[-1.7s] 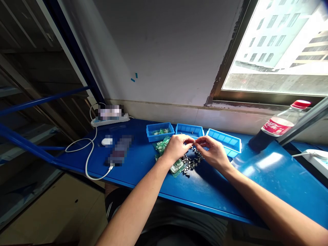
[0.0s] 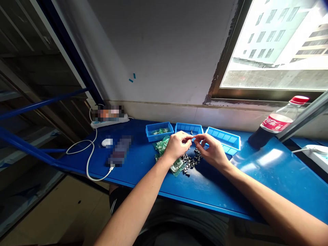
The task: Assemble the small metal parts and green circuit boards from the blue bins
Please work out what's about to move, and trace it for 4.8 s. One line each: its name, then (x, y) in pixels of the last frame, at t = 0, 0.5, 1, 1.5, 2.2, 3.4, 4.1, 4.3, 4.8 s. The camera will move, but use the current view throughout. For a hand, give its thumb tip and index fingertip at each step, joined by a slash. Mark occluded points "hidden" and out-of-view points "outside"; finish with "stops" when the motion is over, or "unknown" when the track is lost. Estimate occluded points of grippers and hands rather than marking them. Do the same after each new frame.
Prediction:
small green circuit board: (193, 138) (193, 140) (194, 137) (194, 138) (194, 140) (193, 138) (192, 136) (185, 132) (185, 133)
left hand: (191, 140)/(195, 138) (191, 142)/(196, 140) (193, 139)/(196, 140) (192, 142)/(197, 140) (196, 142)/(197, 144) (193, 140)/(195, 139) (192, 137)/(191, 136) (187, 133)/(188, 132) (187, 134)/(188, 135)
right hand: (196, 142)/(194, 139) (194, 143)/(195, 141) (196, 142)/(195, 140) (195, 142)/(195, 140) (196, 143)/(193, 141) (196, 141)/(197, 139) (196, 140)/(197, 138) (194, 143)/(194, 141) (190, 150)/(186, 150)

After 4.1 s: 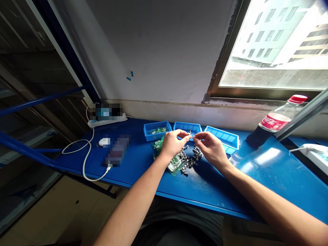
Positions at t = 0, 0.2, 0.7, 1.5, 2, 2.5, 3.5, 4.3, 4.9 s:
small green circuit board: (190, 135) (183, 131) (183, 132) (192, 138) (192, 138) (190, 137) (191, 139) (191, 136) (190, 135)
left hand: (191, 136)/(189, 136) (185, 132)/(186, 131) (185, 133)/(186, 134) (191, 140)/(196, 138) (192, 141)/(195, 140) (189, 142)/(194, 134) (189, 143)/(193, 140) (191, 138)/(194, 137) (192, 136)/(190, 135)
right hand: (194, 140)/(195, 138) (192, 142)/(192, 140) (188, 150)/(184, 150) (193, 141)/(194, 139) (194, 142)/(193, 141) (193, 143)/(194, 140) (192, 142)/(194, 141) (194, 141)/(195, 133) (194, 140)/(195, 133)

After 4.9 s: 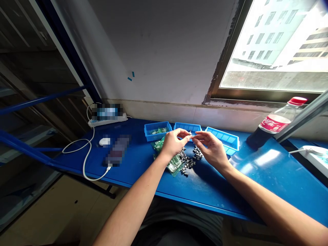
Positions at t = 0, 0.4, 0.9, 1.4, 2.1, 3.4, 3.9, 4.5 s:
small green circuit board: (191, 135) (187, 132) (182, 132) (181, 131) (182, 130) (187, 132) stops
left hand: (192, 136)/(191, 136) (187, 130)/(189, 130) (184, 131)/(182, 134) (182, 130)/(182, 135) (183, 130)/(184, 135) (187, 133)/(191, 132) (188, 133)/(191, 133) (188, 132)/(191, 135)
right hand: (195, 141)/(196, 134) (195, 140)/(195, 135) (188, 149)/(186, 148) (174, 183)/(170, 170) (178, 165)/(182, 167) (183, 167)/(180, 156) (183, 160)/(180, 156) (187, 148)/(187, 150)

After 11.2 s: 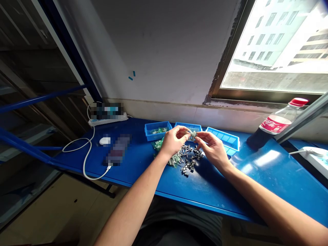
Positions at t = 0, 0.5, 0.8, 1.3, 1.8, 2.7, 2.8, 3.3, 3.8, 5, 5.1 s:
small green circuit board: (191, 134) (163, 130) stops
left hand: (190, 135)/(189, 131) (164, 129)/(169, 129) (170, 127)/(172, 130) (188, 136)/(190, 139) (191, 139)/(193, 141) (191, 138)/(192, 141) (190, 138)/(192, 141) (189, 136)/(190, 135) (192, 139)/(193, 130) (192, 142)/(194, 126) (191, 140)/(192, 126)
right hand: (196, 139)/(196, 136) (189, 148)/(186, 145) (186, 154)/(182, 154) (188, 151)/(186, 155) (188, 151)/(187, 155) (188, 148)/(187, 153) (188, 148)/(187, 152) (196, 141)/(194, 140) (194, 143)/(193, 134) (193, 141)/(194, 142) (194, 140)/(194, 141)

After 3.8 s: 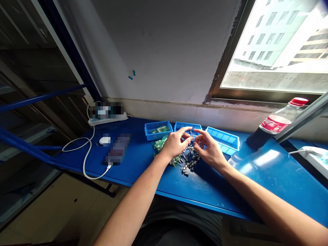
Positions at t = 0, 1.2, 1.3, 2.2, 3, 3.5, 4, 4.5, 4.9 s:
small green circuit board: (191, 135) (192, 138) (192, 138) (190, 138) (192, 137) (196, 136) (202, 134) (192, 137) (192, 138)
left hand: (192, 138)/(194, 130) (192, 142)/(194, 126) (191, 140)/(192, 126) (192, 137)/(189, 138) (194, 137)/(196, 136) (192, 145)/(193, 141) (187, 147)/(191, 145) (192, 138)/(193, 135) (193, 140)/(193, 136)
right hand: (194, 143)/(193, 133) (194, 140)/(194, 141) (194, 140)/(194, 140) (191, 142)/(189, 143) (193, 142)/(189, 141) (200, 136)/(195, 138) (208, 132)/(203, 132) (194, 141)/(193, 140) (193, 141)/(193, 140)

